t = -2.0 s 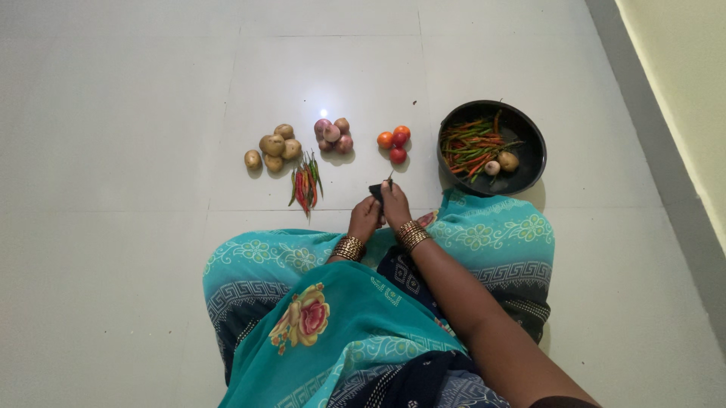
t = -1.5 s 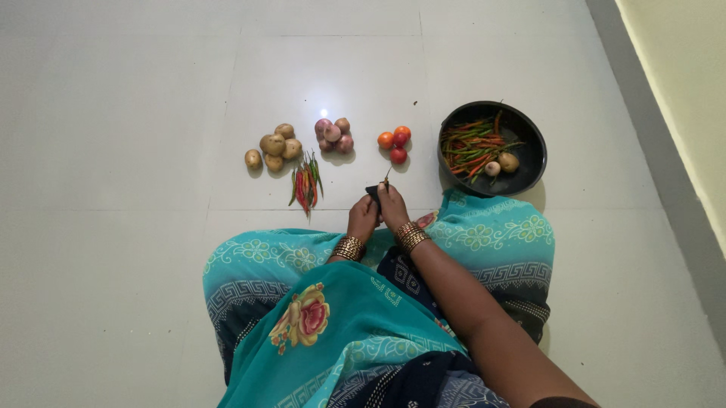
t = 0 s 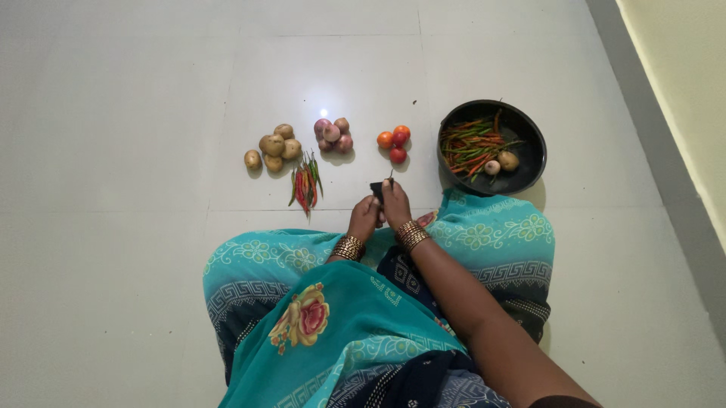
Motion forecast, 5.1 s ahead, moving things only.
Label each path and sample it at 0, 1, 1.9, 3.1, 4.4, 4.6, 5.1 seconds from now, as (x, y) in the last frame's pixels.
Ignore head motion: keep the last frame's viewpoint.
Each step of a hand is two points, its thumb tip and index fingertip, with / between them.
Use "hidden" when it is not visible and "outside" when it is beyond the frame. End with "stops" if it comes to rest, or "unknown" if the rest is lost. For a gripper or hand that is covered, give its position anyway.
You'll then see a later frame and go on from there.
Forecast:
small black cloth: (378, 190) (383, 189) (374, 195) hidden (478, 167) (462, 171) (382, 205)
orange-red chili with green stem: (389, 184) (362, 175) (293, 182) hidden hidden hidden hidden
curved red chili: hidden hidden hidden hidden (475, 145) (458, 150) (375, 185)
left hand: (377, 199)/(382, 208) (358, 186)/(366, 193) (297, 188)/(295, 190) (341, 191)/(338, 193) (353, 197)/(350, 198) (358, 198)/(355, 198) (369, 193)/(374, 189)
right hand: (386, 181)/(382, 190) (392, 179)/(384, 187) (381, 185)/(379, 195) (472, 151)/(481, 147) (473, 148)/(466, 142) (456, 157)/(448, 152) (373, 196)/(367, 197)

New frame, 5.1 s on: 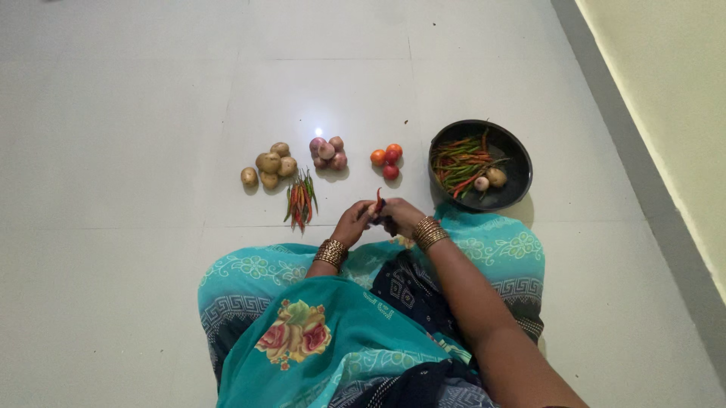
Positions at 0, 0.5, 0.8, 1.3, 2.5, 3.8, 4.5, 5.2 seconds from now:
small black cloth: (386, 220) (387, 207) (379, 207) (376, 208) (382, 208) (379, 208) (378, 208) (378, 200)
curved red chili: (379, 201) (372, 204) (373, 205) (374, 195) (379, 216) (375, 215) (375, 213) (380, 195)
left hand: (373, 209)/(377, 205) (368, 218)/(369, 219) (372, 220)/(372, 222) (369, 211)/(368, 214) (378, 221)/(376, 220) stops
right hand: (377, 212)/(371, 213) (390, 193)/(385, 201) (379, 202)/(374, 204) stops

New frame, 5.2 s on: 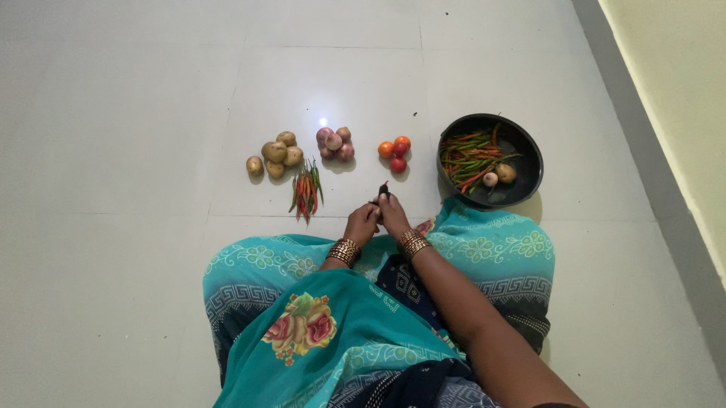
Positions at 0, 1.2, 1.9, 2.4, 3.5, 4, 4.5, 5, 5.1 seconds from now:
small black cloth: (382, 194) (388, 197) (385, 198) (388, 199) (378, 216) (376, 242) (372, 241) (376, 231) (375, 234)
curved red chili: (385, 189) (388, 207) (384, 205) (388, 204) hidden hidden hidden hidden hidden
left hand: (378, 211)/(380, 215) (386, 215)/(386, 219) (379, 211)/(383, 218) (384, 215)/(385, 219) (371, 200)/(369, 195) (208, 238)/(215, 238) (221, 307)/(208, 284) (215, 324)/(205, 306) (212, 323)/(205, 311)
right hand: (383, 193)/(376, 199) (395, 190)/(387, 198) (393, 188)/(385, 196) (395, 187)/(389, 195) (381, 222)/(383, 218) (382, 248)/(382, 240) (378, 247)/(376, 237) (381, 234)/(381, 226) (377, 238)/(379, 230)

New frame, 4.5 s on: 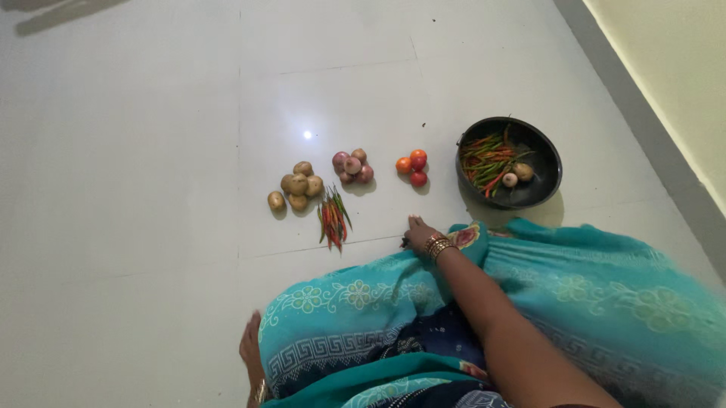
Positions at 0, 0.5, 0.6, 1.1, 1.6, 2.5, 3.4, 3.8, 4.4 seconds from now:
small black cloth: (405, 241) (408, 232) (407, 234) (409, 242) (408, 238) (410, 230) (414, 210) (410, 212) (408, 208)
curved red chili: hidden hidden hidden hidden hidden (407, 232) (414, 213) (415, 200) (412, 198)
left hand: (275, 331)/(259, 311) (271, 349)/(259, 333) (268, 348)/(259, 337) (272, 342)/(271, 345) (257, 335)/(265, 342) (449, 293)/(444, 286) (414, 229)/(406, 224) stops
right hand: (412, 247)/(408, 237) (413, 233)/(411, 226) (411, 238)/(411, 230) (417, 243)/(416, 238) (413, 240)/(412, 235) (413, 235)/(413, 230) (423, 198)/(409, 201) (412, 211)/(402, 215) (408, 207)/(401, 215)

